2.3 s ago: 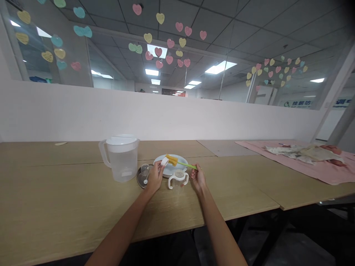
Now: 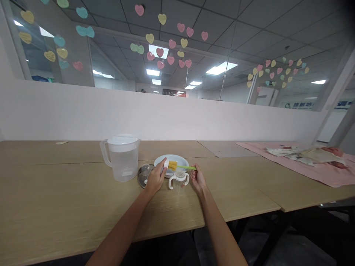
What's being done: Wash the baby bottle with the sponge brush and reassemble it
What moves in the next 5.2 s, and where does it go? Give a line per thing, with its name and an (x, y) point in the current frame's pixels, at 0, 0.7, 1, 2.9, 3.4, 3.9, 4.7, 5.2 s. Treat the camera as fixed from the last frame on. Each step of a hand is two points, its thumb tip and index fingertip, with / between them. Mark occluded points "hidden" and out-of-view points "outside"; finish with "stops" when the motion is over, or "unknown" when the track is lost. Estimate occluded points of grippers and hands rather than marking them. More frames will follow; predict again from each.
yellow sponge brush with green handle: (179, 166) (181, 167) (183, 166) hidden hidden (194, 160) (179, 166) (181, 168)
white bottle collar ring: (166, 164) (165, 165) (166, 164) (153, 177) (153, 177) hidden hidden hidden
clear baby bottle with white handles: (179, 180) (179, 180) (179, 180) (179, 180) (179, 180) (166, 170) (155, 165) (157, 167)
left hand: (165, 168)/(166, 159) (165, 170)/(164, 165) (166, 169)/(164, 164) (147, 167)/(147, 164) (182, 184)/(176, 165) (169, 170)/(158, 160) (160, 167)/(163, 162) (159, 170)/(166, 164)

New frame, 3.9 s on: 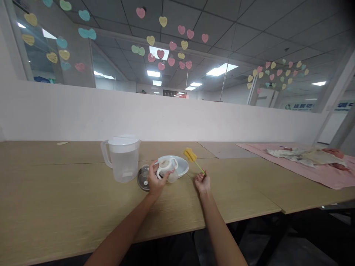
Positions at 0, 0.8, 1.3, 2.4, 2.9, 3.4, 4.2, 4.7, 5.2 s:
yellow sponge brush with green handle: (195, 161) (180, 167) (181, 169) (177, 170) stops
clear baby bottle with white handles: (166, 171) (155, 166) (158, 167) (162, 168) stops
left hand: (169, 171)/(158, 161) (161, 168)/(163, 163) (160, 171)/(167, 165) (162, 172)/(172, 166) (163, 172)/(170, 165) (163, 172)/(171, 166) stops
right hand: (205, 166)/(204, 174) (198, 162)/(194, 169) (199, 162)/(195, 169) (186, 166)/(185, 169) (186, 168)/(183, 168) (184, 168)/(182, 169) (186, 167)/(185, 167) stops

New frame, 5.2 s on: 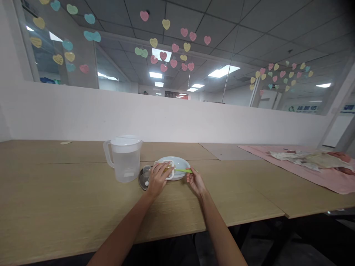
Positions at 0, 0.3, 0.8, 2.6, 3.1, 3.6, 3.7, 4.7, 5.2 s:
yellow sponge brush with green handle: (178, 170) (178, 169) (177, 169) hidden (204, 166) (195, 170) stops
clear baby bottle with white handles: (165, 170) (165, 170) (164, 170) (160, 168) (158, 168) (167, 172) (176, 180) (179, 184) (179, 184)
left hand: (167, 173)/(174, 167) (167, 174)/(174, 167) (165, 173)/(173, 167) (161, 172)/(171, 167) (165, 168)/(163, 160) (170, 175)/(163, 165) (178, 183)/(172, 171) (160, 169)/(160, 168) (155, 170)/(151, 177)

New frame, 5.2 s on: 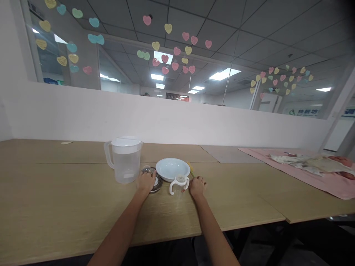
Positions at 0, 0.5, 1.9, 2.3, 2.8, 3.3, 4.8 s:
clear bottle nipple with straw: hidden (150, 171) (161, 174) (163, 174) (164, 172) (166, 173) (172, 174)
thin wire straw brush: hidden hidden hidden (196, 172) (187, 171) (181, 171) hidden
left hand: (155, 171)/(151, 179) (153, 168)/(152, 173) (162, 173)/(165, 171) (164, 173)/(165, 173) (164, 173)/(167, 169) (165, 173)/(169, 171) (172, 173)/(173, 172)

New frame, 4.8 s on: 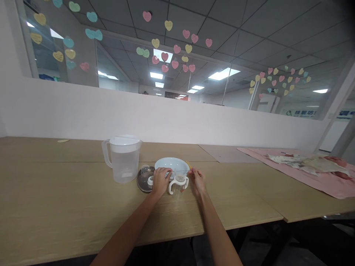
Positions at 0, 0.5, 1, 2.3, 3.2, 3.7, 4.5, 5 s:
clear bottle nipple with straw: (171, 174) (176, 171) (180, 170) (178, 173) (177, 172) (177, 172) (176, 170) (164, 163)
left hand: (171, 172)/(172, 172) (176, 172)/(178, 171) (180, 169)/(183, 169) (176, 173)/(180, 173) (176, 176)/(181, 173) (176, 175)/(180, 172) (174, 173)/(178, 170) (162, 165)/(166, 163)

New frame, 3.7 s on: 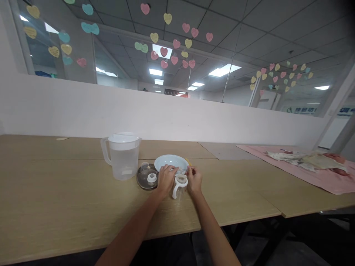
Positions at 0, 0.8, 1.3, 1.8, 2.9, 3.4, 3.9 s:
clear bottle nipple with straw: (176, 169) (175, 168) (163, 161) (161, 160) (159, 156) (165, 158) (176, 172)
left hand: (175, 172)/(179, 169) (173, 170)/(177, 167) (162, 163)/(165, 160) (160, 161)/(162, 160) (163, 157)/(164, 158) (168, 160)/(169, 161) (179, 171)/(178, 173)
right hand: (188, 166)/(187, 170) (204, 167)/(201, 171) (216, 175)/(213, 175) unknown

